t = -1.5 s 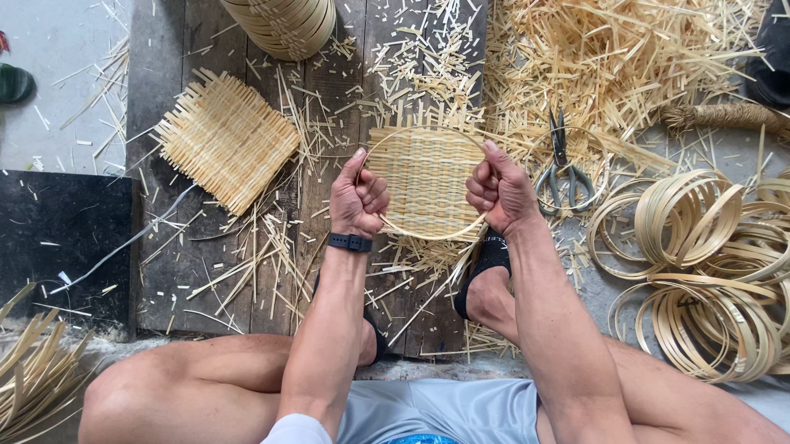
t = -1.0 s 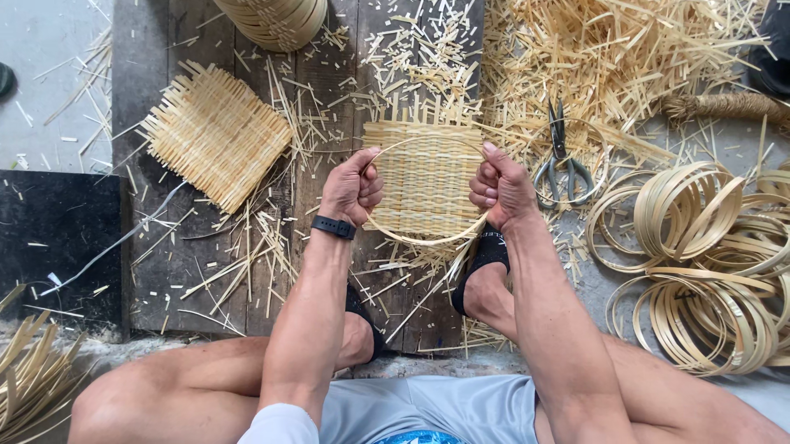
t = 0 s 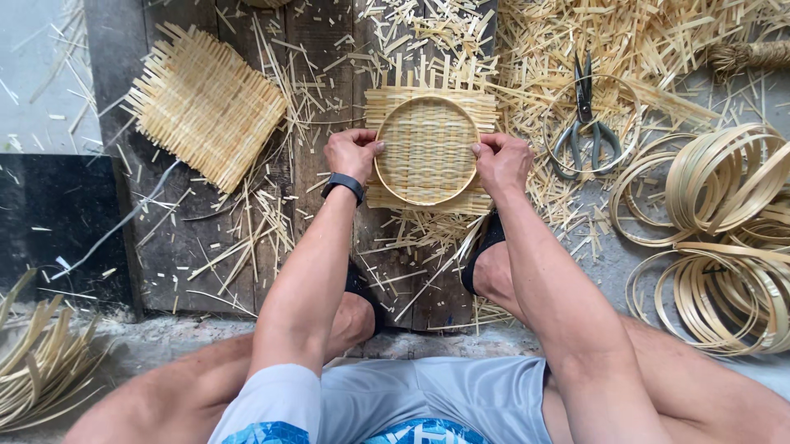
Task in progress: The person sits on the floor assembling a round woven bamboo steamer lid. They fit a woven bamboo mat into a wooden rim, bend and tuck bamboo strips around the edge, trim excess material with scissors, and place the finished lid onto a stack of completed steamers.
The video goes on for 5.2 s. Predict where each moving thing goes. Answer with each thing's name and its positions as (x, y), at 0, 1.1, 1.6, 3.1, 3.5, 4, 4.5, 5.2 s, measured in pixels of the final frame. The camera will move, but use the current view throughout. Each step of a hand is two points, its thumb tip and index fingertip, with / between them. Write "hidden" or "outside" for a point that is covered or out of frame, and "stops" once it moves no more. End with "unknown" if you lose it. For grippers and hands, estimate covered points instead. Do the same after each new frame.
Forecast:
bamboo rim hoop: (427, 150) (427, 157) (443, 157) (422, 168) (426, 165) (441, 162) (445, 169) (440, 172)
woven bamboo mat: (430, 148) (430, 148) (445, 149) (427, 166) (431, 165) (444, 163) (446, 171) (441, 174)
round wooden mold: hidden hidden hidden (421, 170) (426, 165) (441, 162) (445, 169) (440, 173)
metal scissors: (585, 123) (585, 123) (585, 123) (585, 123) (585, 123) (572, 154) (524, 169) (508, 152)
left hand: (381, 144)/(372, 134) (383, 150)/(375, 143) (435, 117)/(437, 113) (419, 223)/(415, 209) (450, 184)/(439, 137) (460, 198)/(434, 132) (457, 198)/(454, 138) (429, 199)/(468, 150)
right hand: (478, 145)/(481, 139) (468, 152)/(477, 144) (401, 215)/(402, 161) (560, 171)/(563, 168) (599, 184)/(623, 168) (548, 193)/(553, 186) (538, 177)/(552, 181) (518, 176)/(541, 161)

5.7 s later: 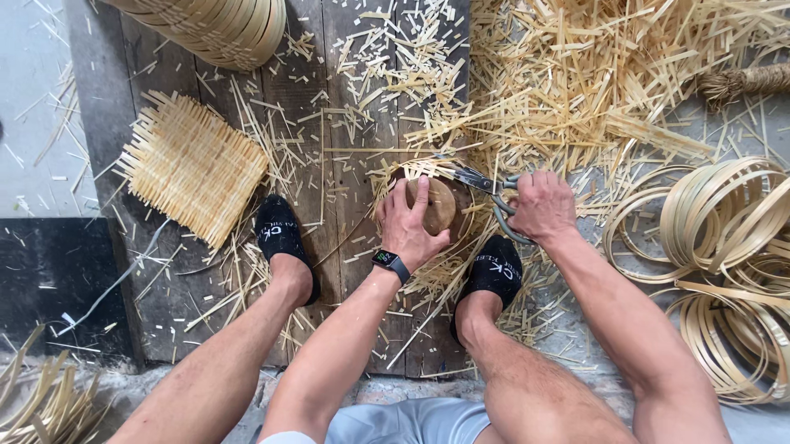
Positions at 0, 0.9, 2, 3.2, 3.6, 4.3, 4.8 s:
round wooden mold: (426, 210) (422, 206) (421, 209) (419, 214) (420, 217) (428, 226) (427, 221)
metal scissors: (494, 189) (503, 187) (496, 187) (493, 188) (485, 189) (560, 164) (560, 164)
left hand: (447, 234)/(425, 173) (450, 238)/(435, 180) (437, 247)/(446, 183) (420, 247)/(447, 196) (405, 250)/(448, 212) (434, 171)/(424, 167) (389, 213)/(385, 206)
right hand: (519, 201)/(530, 189) (520, 194)/(534, 186) (519, 188)/(529, 185) (522, 196)/(533, 195) (511, 205)/(527, 198) (465, 206)/(469, 208) (467, 227)/(467, 226)

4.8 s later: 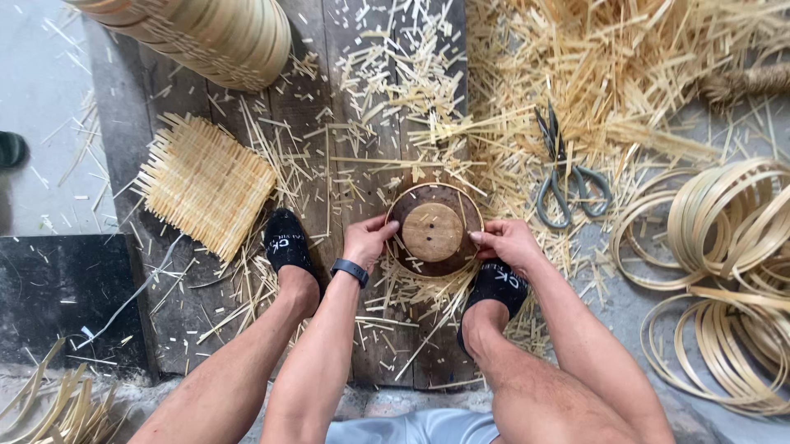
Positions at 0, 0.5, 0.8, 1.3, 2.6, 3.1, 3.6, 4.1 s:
bamboo rim hoop: (434, 229) (438, 217) (438, 216) (448, 201) (299, 16) outside outside hidden
woven bamboo mat: hidden hidden hidden (450, 197) (299, 16) outside outside hidden
round wooden mold: (433, 231) (436, 214) (436, 214) (456, 214) (451, 245) (463, 248) (460, 234) (440, 210)
left hand: (395, 223)/(391, 217) (407, 241)/(412, 240) (412, 241)/(414, 239) (441, 216)/(436, 191) (293, 108)/(309, 91) outside (279, 179)/(242, 134) (235, 202)/(241, 196)
right hand: (473, 235)/(473, 235) (473, 235)/(471, 240) (468, 237)/(467, 242) (439, 237)/(469, 197) (481, 247)/(475, 237) (518, 240)/(488, 244) (510, 227)/(496, 242) (485, 227)/(468, 234)

